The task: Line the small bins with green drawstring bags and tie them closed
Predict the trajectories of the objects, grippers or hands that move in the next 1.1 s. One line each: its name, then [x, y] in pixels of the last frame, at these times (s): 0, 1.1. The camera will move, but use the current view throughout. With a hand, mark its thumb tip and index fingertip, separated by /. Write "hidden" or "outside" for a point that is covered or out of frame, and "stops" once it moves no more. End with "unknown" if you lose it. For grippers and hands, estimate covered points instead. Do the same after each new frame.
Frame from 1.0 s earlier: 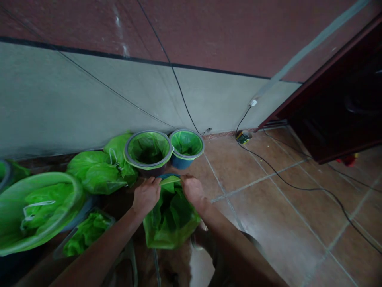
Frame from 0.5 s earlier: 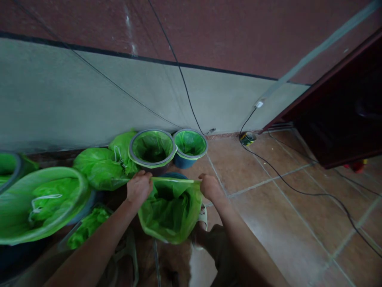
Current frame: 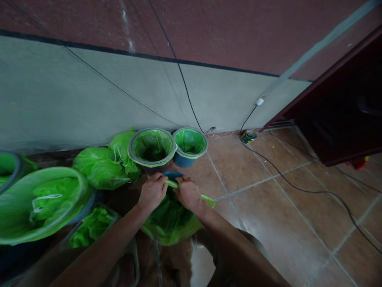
green drawstring bag: [174, 215] [176, 205]
right hand: [176, 189]/[176, 182] [179, 185]/[179, 171]

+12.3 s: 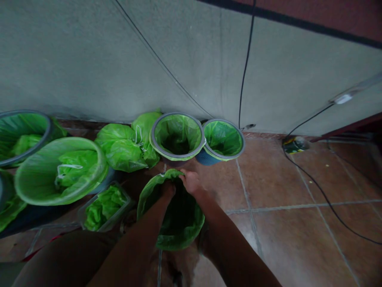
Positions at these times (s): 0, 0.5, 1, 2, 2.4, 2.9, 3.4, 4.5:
green drawstring bag: [171, 210] [173, 199] [173, 198] [175, 203] stops
grey plastic bin rim ring: [177, 136] [177, 136] [177, 136] [177, 136] [177, 136] [177, 138] [180, 177] [175, 203]
right hand: [181, 176]/[179, 174] [201, 181]/[196, 177] [197, 178]/[197, 175] [212, 182]/[212, 177] [211, 186]/[210, 181] [194, 149]/[197, 151] [216, 181]/[215, 180] [206, 197]/[208, 191]

